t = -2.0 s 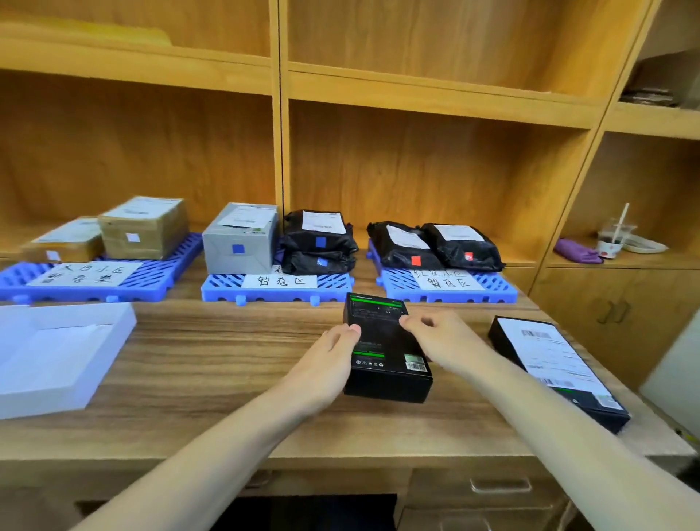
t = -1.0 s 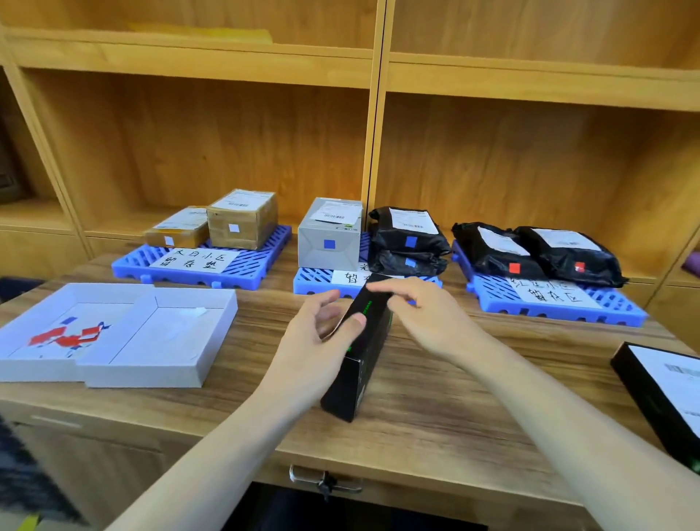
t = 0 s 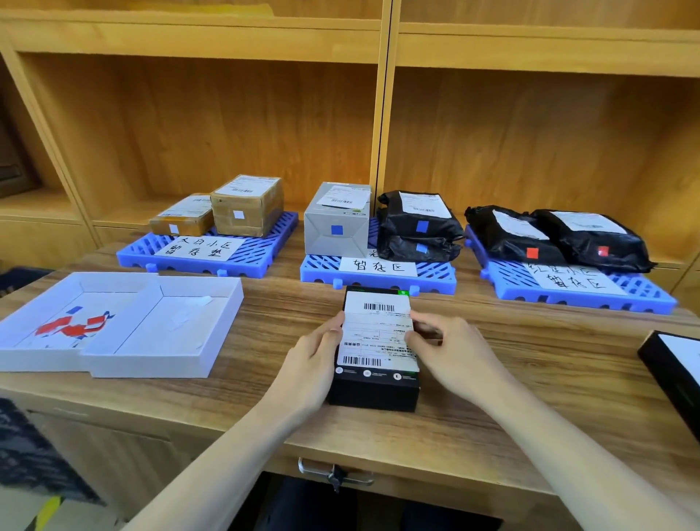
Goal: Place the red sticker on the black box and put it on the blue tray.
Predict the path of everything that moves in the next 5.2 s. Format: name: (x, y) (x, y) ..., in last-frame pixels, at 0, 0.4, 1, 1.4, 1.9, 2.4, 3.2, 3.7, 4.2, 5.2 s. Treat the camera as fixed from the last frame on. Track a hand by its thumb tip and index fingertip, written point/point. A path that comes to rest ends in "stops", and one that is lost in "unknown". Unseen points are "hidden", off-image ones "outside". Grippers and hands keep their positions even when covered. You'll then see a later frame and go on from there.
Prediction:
black box with shipping label: (375, 348) (361, 342) stops
red sticker: hidden hidden hidden hidden hidden (94, 322) (80, 292) (155, 271) (226, 270) (242, 269)
left hand: (335, 325)/(365, 315) (332, 314)/(342, 293) (183, 277)/(197, 260) (44, 262)/(68, 253) outside/(18, 263) (0, 287)/(22, 276) (27, 288)/(49, 278) (133, 267)/(152, 266) (218, 270)/(229, 275) (237, 277)/(248, 280)
right hand: (408, 332)/(404, 310) (407, 321)/(409, 281) (269, 288)/(267, 254) (161, 271)/(161, 242) (84, 296)/(83, 279) (86, 324)/(90, 314) (77, 298)/(74, 290) (155, 265)/(155, 261) (226, 266)/(228, 263) (239, 266)/(239, 261)

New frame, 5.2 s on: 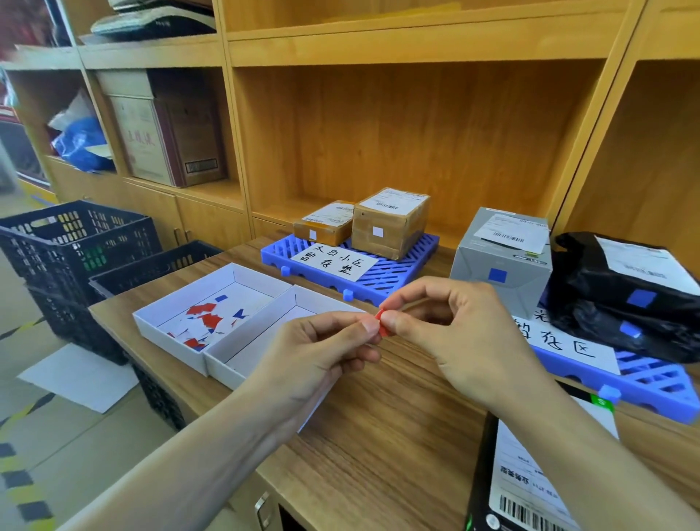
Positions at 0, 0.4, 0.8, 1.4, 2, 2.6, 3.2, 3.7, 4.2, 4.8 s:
red sticker: (381, 317) (377, 329) (376, 340) (373, 327) (374, 335) (392, 320) (378, 331) (371, 331) (380, 336) (495, 417)
left hand: (372, 326)/(382, 328) (370, 332)/(381, 334) (369, 337)/(382, 344) (365, 329)/(376, 329) (366, 334)/(380, 332) (302, 333)/(307, 334) (363, 328)/(379, 331) (358, 332)/(372, 334) (369, 343)/(378, 336) (482, 420)/(484, 417)
right hand: (379, 315)/(381, 309) (379, 321)/(379, 320) (375, 328)/(370, 328) (377, 326)/(378, 330) (369, 330)/(377, 336) (397, 320)/(405, 328) (382, 332)/(389, 335) (383, 322)/(386, 323) (389, 331)/(396, 340) (508, 419)/(516, 425)

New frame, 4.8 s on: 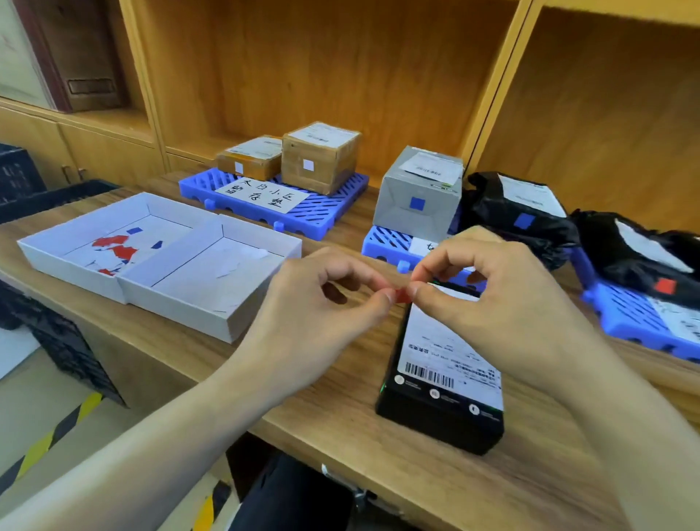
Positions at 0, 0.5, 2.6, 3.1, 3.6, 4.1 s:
black box with shipping label: (445, 367) (445, 367) hidden hidden hidden outside
red sticker: (402, 294) (449, 419) hidden hidden hidden outside
left hand: (393, 300)/(394, 295) (437, 420)/(440, 416) unknown
right hand: (412, 294)/(418, 297) (458, 433)/(467, 432) unknown

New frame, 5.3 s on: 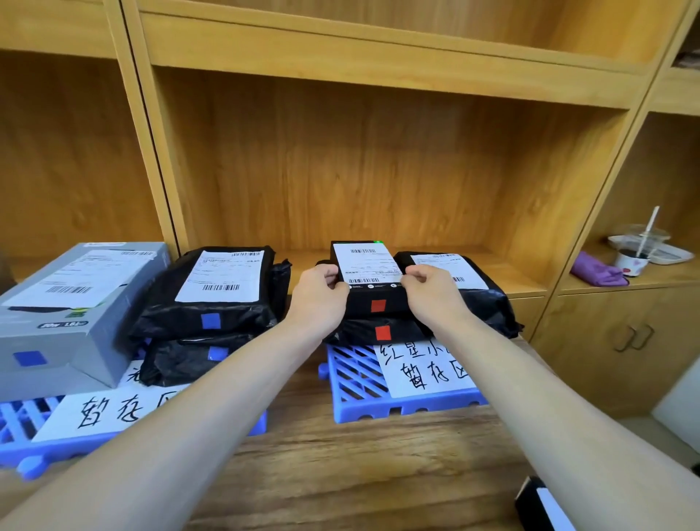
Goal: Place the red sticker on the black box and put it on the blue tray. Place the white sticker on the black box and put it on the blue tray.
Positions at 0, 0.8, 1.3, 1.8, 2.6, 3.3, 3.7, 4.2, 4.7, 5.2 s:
black box with shipping label: (544, 508) (544, 508) (544, 508) (584, 518) (413, 498) (229, 512) (154, 525) outside outside outside
left hand: (344, 280)/(353, 266) (457, 371)/(454, 304) outside/(605, 450) outside outside outside outside outside outside unknown
right hand: (407, 274)/(407, 264) (546, 335)/(540, 302) outside/(693, 426) outside outside outside outside outside outside outside

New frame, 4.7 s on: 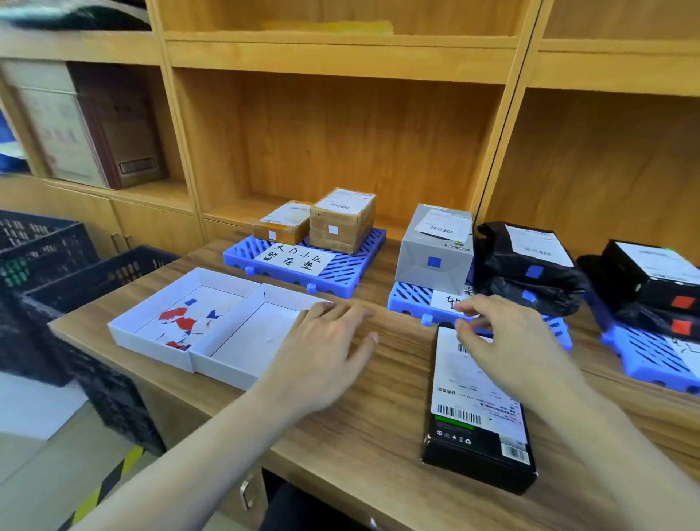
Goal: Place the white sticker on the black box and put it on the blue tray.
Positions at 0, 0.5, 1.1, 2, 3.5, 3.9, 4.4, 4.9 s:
white sticker: hidden hidden hidden (232, 303) (262, 279) (259, 284) (263, 288) (261, 293)
left hand: (372, 329)/(371, 309) (236, 274)/(243, 261) (159, 282)/(167, 270) (178, 291)/(189, 279) (252, 278)/(262, 282) (255, 286)/(260, 288) (255, 293)/(263, 292) (255, 294)/(262, 294)
right hand: (455, 321)/(448, 313) (330, 274)/(327, 267) (226, 279)/(227, 276) (222, 297)/(227, 294) (261, 275)/(262, 274) (262, 281)/(260, 278) (261, 282)/(261, 280) (261, 289)/(261, 287)

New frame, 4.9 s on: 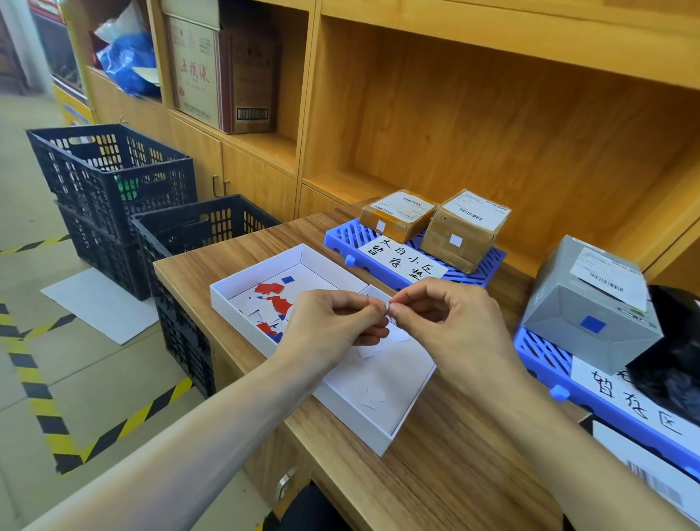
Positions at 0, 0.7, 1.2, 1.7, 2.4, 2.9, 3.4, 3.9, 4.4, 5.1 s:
black box with shipping label: (634, 473) (634, 473) (634, 473) (634, 473) (634, 473) (634, 473) (634, 473) (634, 473) (634, 473) outside
white sticker: (388, 310) (407, 316) (413, 327) (437, 326) (612, 441) outside outside outside outside outside
left hand: (379, 308)/(386, 310) (365, 311)/(374, 312) (395, 314)/(409, 327) (425, 323)/(434, 333) (566, 420)/(580, 414) outside outside outside outside outside
right hand: (391, 307)/(392, 304) (415, 316)/(417, 320) (416, 325)/(423, 328) (457, 326)/(457, 332) (626, 437)/(636, 455) outside outside outside outside outside

